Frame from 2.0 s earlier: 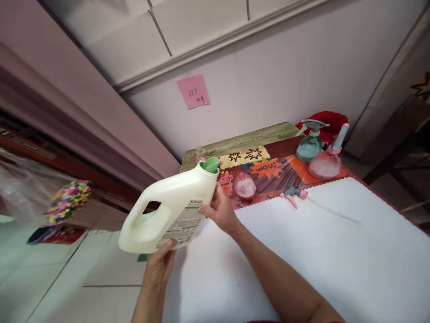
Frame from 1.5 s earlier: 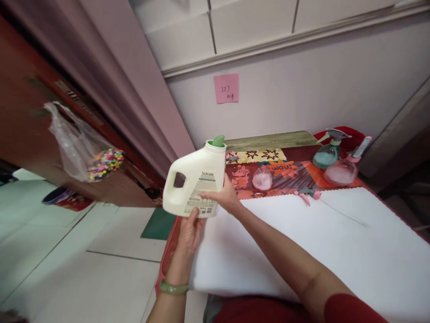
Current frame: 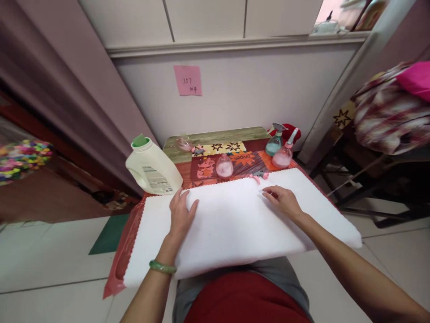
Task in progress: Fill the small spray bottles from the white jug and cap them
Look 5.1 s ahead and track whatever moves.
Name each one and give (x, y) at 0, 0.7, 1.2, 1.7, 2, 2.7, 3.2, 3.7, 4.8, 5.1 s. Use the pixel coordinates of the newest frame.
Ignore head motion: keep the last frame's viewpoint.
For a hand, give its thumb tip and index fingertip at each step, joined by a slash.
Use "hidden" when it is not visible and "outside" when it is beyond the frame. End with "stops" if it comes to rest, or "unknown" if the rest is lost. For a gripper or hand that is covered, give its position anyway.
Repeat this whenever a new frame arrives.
round pink spray bottle: (224, 167) (223, 167) (219, 166) (220, 184) (221, 185) (220, 188) (221, 186) (222, 189) stops
grey and pink spray head: (259, 176) (258, 175) (259, 163) (279, 115) (288, 99) (265, 133) (229, 151) (230, 155) stops
left hand: (195, 200)/(189, 191) (233, 173)/(215, 163) (226, 170)/(209, 163) (214, 183)/(215, 178) (211, 184)/(217, 181) (208, 185)/(219, 179) (206, 186)/(222, 180) (204, 187)/(227, 186) (205, 185)/(232, 191) (209, 185)/(232, 189)
right hand: (265, 193)/(263, 192) (264, 178)/(265, 176) (266, 165)/(267, 167) (275, 125)/(272, 130) (282, 114)/(275, 113) (258, 140)/(255, 142) (226, 160)/(225, 160) (225, 162)/(223, 163) (226, 158)/(226, 171) (228, 157)/(228, 171)

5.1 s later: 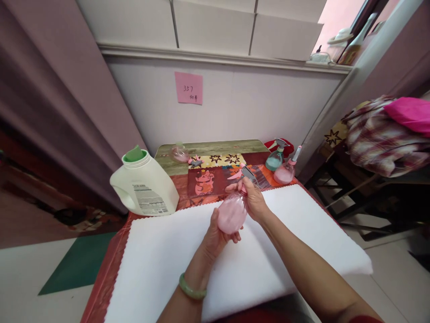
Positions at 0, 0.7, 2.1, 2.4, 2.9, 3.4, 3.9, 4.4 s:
round pink spray bottle: (232, 214) (226, 210) (225, 209) (230, 210) (232, 208) (231, 206) (226, 208) (221, 206)
grey and pink spray head: (245, 175) (251, 175) (254, 178) (254, 177) (251, 174) (255, 176) (245, 179) (233, 177)
left hand: (216, 206)/(240, 210) (238, 217)/(214, 205) (238, 222)/(205, 201) (208, 205)/(236, 208) (235, 223)/(224, 201) (233, 222)/(214, 195) (215, 210)/(226, 202) (210, 206)/(221, 197)
right hand: (243, 176)/(240, 191) (246, 172)/(241, 186) (248, 175)/(242, 188) (249, 176)/(243, 189) (247, 172)/(243, 185) (243, 177)/(237, 184) (232, 182)/(234, 190) (215, 215)/(227, 190)

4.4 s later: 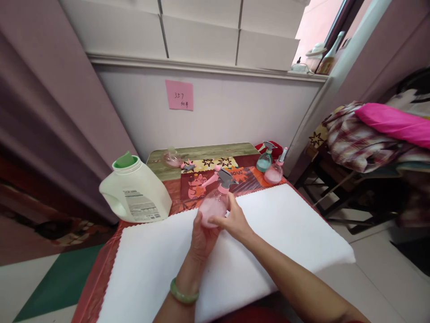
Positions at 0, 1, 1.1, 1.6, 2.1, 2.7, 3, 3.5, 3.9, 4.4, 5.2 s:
round pink spray bottle: (214, 208) (286, 183) (287, 183) (272, 181) (255, 168) stops
grey and pink spray head: (223, 179) (296, 167) (298, 167) (282, 166) (263, 153) (256, 154) stops
round pink spray bottle: (173, 160) (173, 160) (173, 160) (173, 160) (173, 160) (173, 160) (173, 160) (173, 160) (172, 159) (173, 153) (222, 204)
grey and pink spray head: (188, 166) (188, 166) (188, 166) (188, 166) (188, 166) (188, 166) (188, 166) (188, 166) (188, 166) (193, 162) (222, 171)
left hand: (202, 208)/(213, 200) (219, 208)/(222, 212) (220, 209)/(222, 212) (223, 210)/(223, 213) (222, 211)/(222, 213) (224, 211)/(222, 214) (225, 203)/(220, 206) (191, 167)/(186, 163) (185, 167)/(189, 166) (190, 162)/(195, 161) (232, 179)/(223, 182)
right hand: (207, 217)/(219, 193) (277, 185)/(292, 179) (278, 185)/(293, 180) (264, 185)/(276, 178) (247, 170)/(259, 164) (242, 183)/(243, 183) (236, 187)/(237, 190) (236, 187)/(235, 191) (235, 187)/(234, 191) (235, 186)/(234, 191) (216, 205)/(219, 185)

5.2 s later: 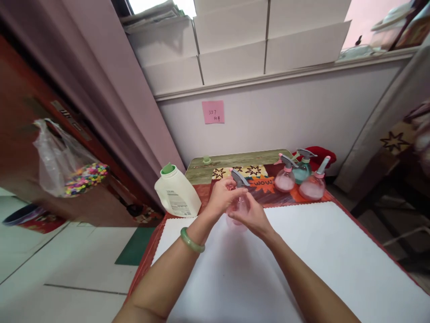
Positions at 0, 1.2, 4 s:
round pink spray bottle: (237, 212) (234, 241) hidden
grey and pink spray head: (239, 180) (272, 203) (282, 205)
left hand: (247, 189)/(239, 191) (235, 249)/(228, 222) unknown
right hand: (231, 212)/(238, 193) (259, 203)/(260, 221) (289, 210)/(289, 199)

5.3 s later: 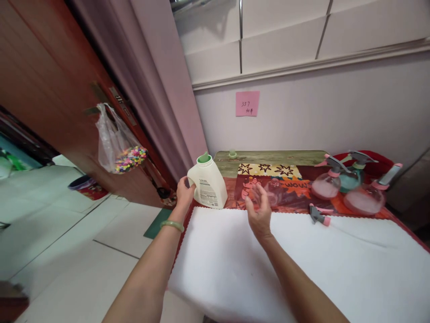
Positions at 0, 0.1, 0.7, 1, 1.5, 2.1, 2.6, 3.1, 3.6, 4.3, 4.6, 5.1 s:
white detergent jug: (208, 183) (207, 183) (217, 184) (232, 187) (234, 187) (217, 187) (203, 191) (211, 184) (215, 181) (216, 178) stops
left hand: (195, 182)/(189, 177) (195, 180)/(190, 175) (202, 173)/(204, 173) (215, 176)/(216, 172) (218, 175)/(218, 170) (209, 209)/(196, 193) (212, 210)/(200, 197) (216, 202)/(205, 188) (219, 198)/(208, 188) (219, 195)/(209, 184) stops
right hand: (248, 198)/(256, 185) (246, 197)/(253, 187) (231, 203)/(243, 187) (237, 198)/(244, 183) (237, 199)/(239, 189) (247, 193)/(239, 186) (245, 192)/(237, 185) (252, 186)/(251, 179) (255, 184)/(253, 179) stops

